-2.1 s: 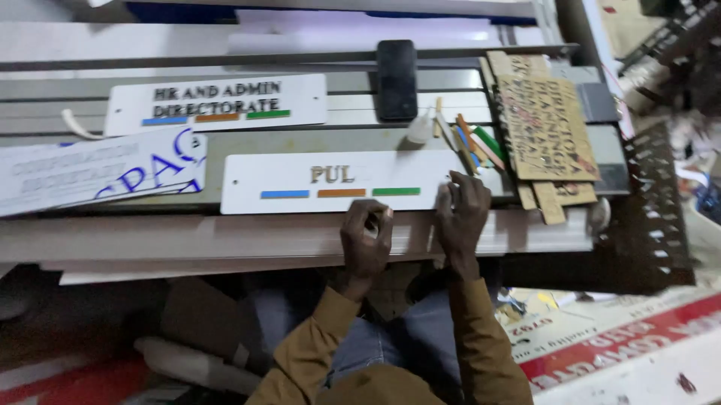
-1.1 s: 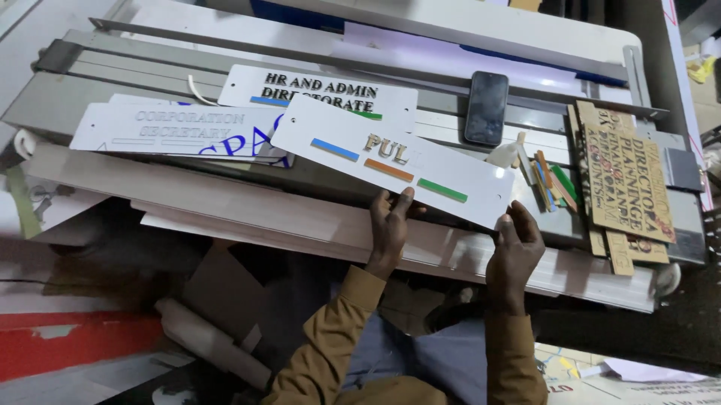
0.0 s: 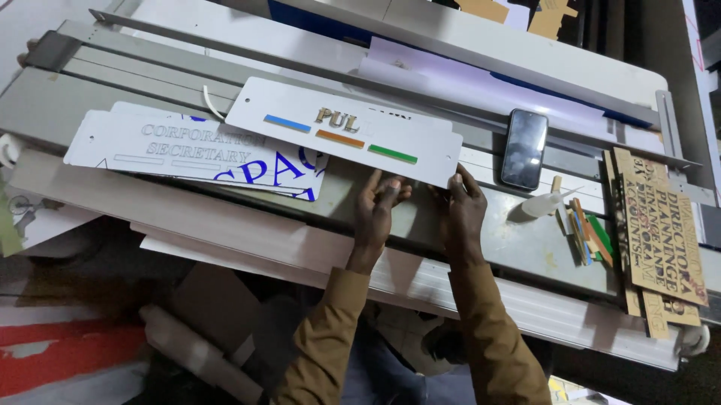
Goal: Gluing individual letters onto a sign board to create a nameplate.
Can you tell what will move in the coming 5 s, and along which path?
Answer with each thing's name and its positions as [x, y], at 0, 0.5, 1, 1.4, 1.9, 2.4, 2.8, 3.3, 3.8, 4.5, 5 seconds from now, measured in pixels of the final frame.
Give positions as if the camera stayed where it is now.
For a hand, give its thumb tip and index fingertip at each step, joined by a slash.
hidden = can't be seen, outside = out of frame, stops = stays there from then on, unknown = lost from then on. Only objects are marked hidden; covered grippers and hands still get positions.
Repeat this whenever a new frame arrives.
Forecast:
white PUL nameplate with coloured bars: [342, 132] [356, 117] [367, 121] [403, 207] [438, 242] [440, 240] [437, 237] [441, 232] [441, 236] [443, 235] [438, 231]
left hand: [396, 182]/[381, 168] [409, 171]/[388, 153] [403, 173]/[395, 160] [390, 217]/[378, 207] [429, 245]/[417, 233] [418, 231]/[404, 229] [428, 239]/[425, 213] [429, 235]/[425, 214] [429, 232]/[427, 213] [432, 230]/[430, 211] [436, 227]/[426, 209]
right hand: [457, 173]/[455, 162] [463, 150]/[461, 143] [464, 167]/[466, 154] [515, 249]/[520, 241] [457, 237]/[454, 234] [449, 225]/[445, 223] [448, 223]/[446, 224] [451, 224]/[451, 228] [450, 224]/[455, 226] [453, 224]/[456, 227] [459, 220]/[457, 214]

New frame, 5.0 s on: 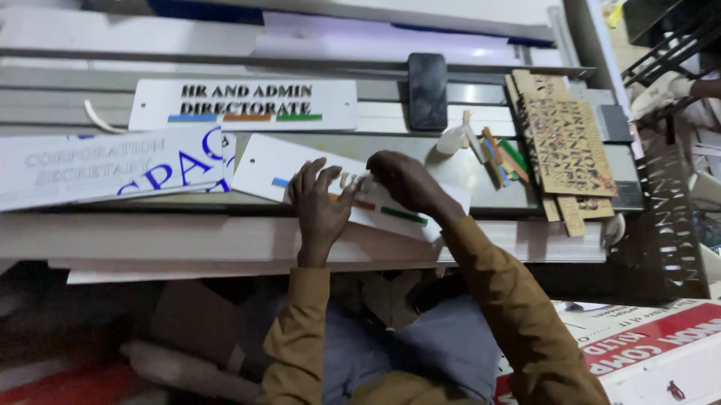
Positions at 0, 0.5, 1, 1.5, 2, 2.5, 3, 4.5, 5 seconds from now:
right hand: [373, 175]/[370, 170] [364, 178]/[362, 181] [369, 175]/[366, 177] [368, 173]/[363, 175] [362, 176]/[364, 179] [366, 176]/[365, 181] [368, 177]/[367, 180] [372, 175]/[368, 176] [364, 178]/[363, 181]

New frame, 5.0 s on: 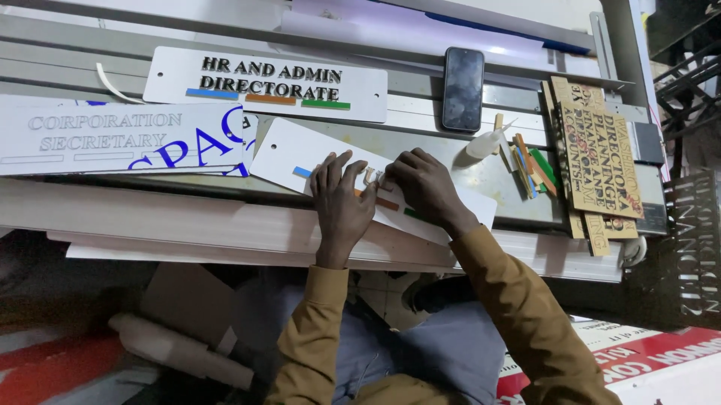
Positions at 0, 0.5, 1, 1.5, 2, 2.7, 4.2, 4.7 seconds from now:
left hand: [374, 185]/[364, 167] [375, 185]/[365, 168] [385, 177]/[384, 174] [381, 177]/[382, 179] [388, 180]/[382, 175] [390, 181]/[389, 178] [379, 226]/[378, 222] [358, 184]/[355, 170]
right hand: [391, 174]/[390, 177] [404, 175]/[398, 166] [419, 171]/[415, 160] [421, 173]/[418, 160] [422, 173]/[418, 160] [421, 173]/[417, 161] [417, 173]/[411, 165] [382, 164]/[376, 167]

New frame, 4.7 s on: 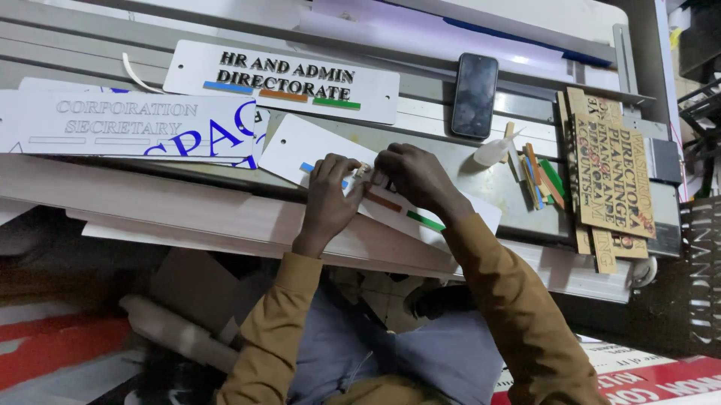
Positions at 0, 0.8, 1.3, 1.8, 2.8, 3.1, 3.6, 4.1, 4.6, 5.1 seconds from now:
left hand: [362, 186]/[360, 171] [372, 186]/[364, 172] [371, 187]/[363, 171] [373, 182]/[363, 171] [365, 188]/[365, 173] [358, 178]/[366, 171] [371, 165]/[380, 163] [347, 173]/[353, 171] [346, 179]/[352, 177] [349, 181]/[353, 177]
right hand: [387, 167]/[381, 170] [384, 170]/[382, 173] [391, 172]/[385, 170] [384, 169]/[381, 171] [388, 167]/[377, 167] [399, 159]/[387, 156] [411, 162]/[410, 154] [411, 209]/[406, 211] [413, 219]/[402, 217] [398, 195]/[392, 188]

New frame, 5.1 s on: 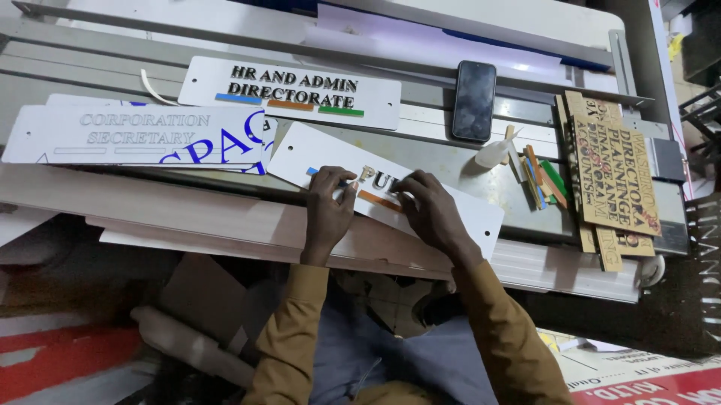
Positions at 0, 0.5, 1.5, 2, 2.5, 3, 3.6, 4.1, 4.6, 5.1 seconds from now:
left hand: [353, 183]/[356, 180] [355, 181]/[357, 181] [364, 178]/[359, 181] [364, 179]/[359, 182] [366, 181]/[362, 177] [358, 178]/[362, 179] [406, 243]/[404, 241] [437, 261]/[432, 257] [365, 216]/[368, 231] [370, 213]/[368, 222]
right hand: [400, 197]/[394, 190] [379, 171]/[370, 167] [377, 172]/[374, 174] [371, 169]/[370, 171] [385, 182]/[375, 170] [383, 168]/[377, 161] [409, 186]/[398, 179] [432, 204]/[428, 200] [405, 225]/[404, 211] [392, 239]/[400, 190]

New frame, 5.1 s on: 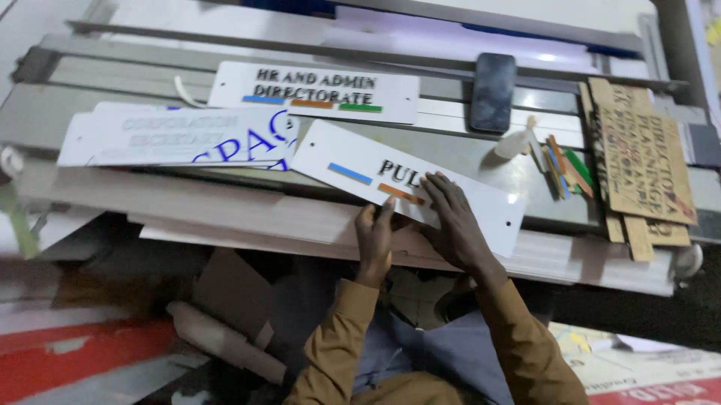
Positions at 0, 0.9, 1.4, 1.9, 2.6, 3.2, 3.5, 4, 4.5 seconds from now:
white PUL nameplate with coloured bars: [406, 186] [311, 91] [305, 88] [304, 80] stops
left hand: [391, 202]/[390, 210] [304, 97]/[296, 112] [342, 126]/[321, 113] [335, 102]/[312, 96] [354, 119]/[344, 103] [489, 183]/[495, 180] [493, 190]/[497, 187] [307, 155]/[307, 148] [235, 174]/[217, 183]
right hand: [413, 226]/[421, 178] [387, 120]/[379, 114] [385, 121]/[373, 113] [386, 116]/[376, 109] [394, 115]/[390, 105] [514, 174]/[512, 175] [521, 195]/[514, 196] [320, 177]/[318, 164] [266, 190]/[254, 176]

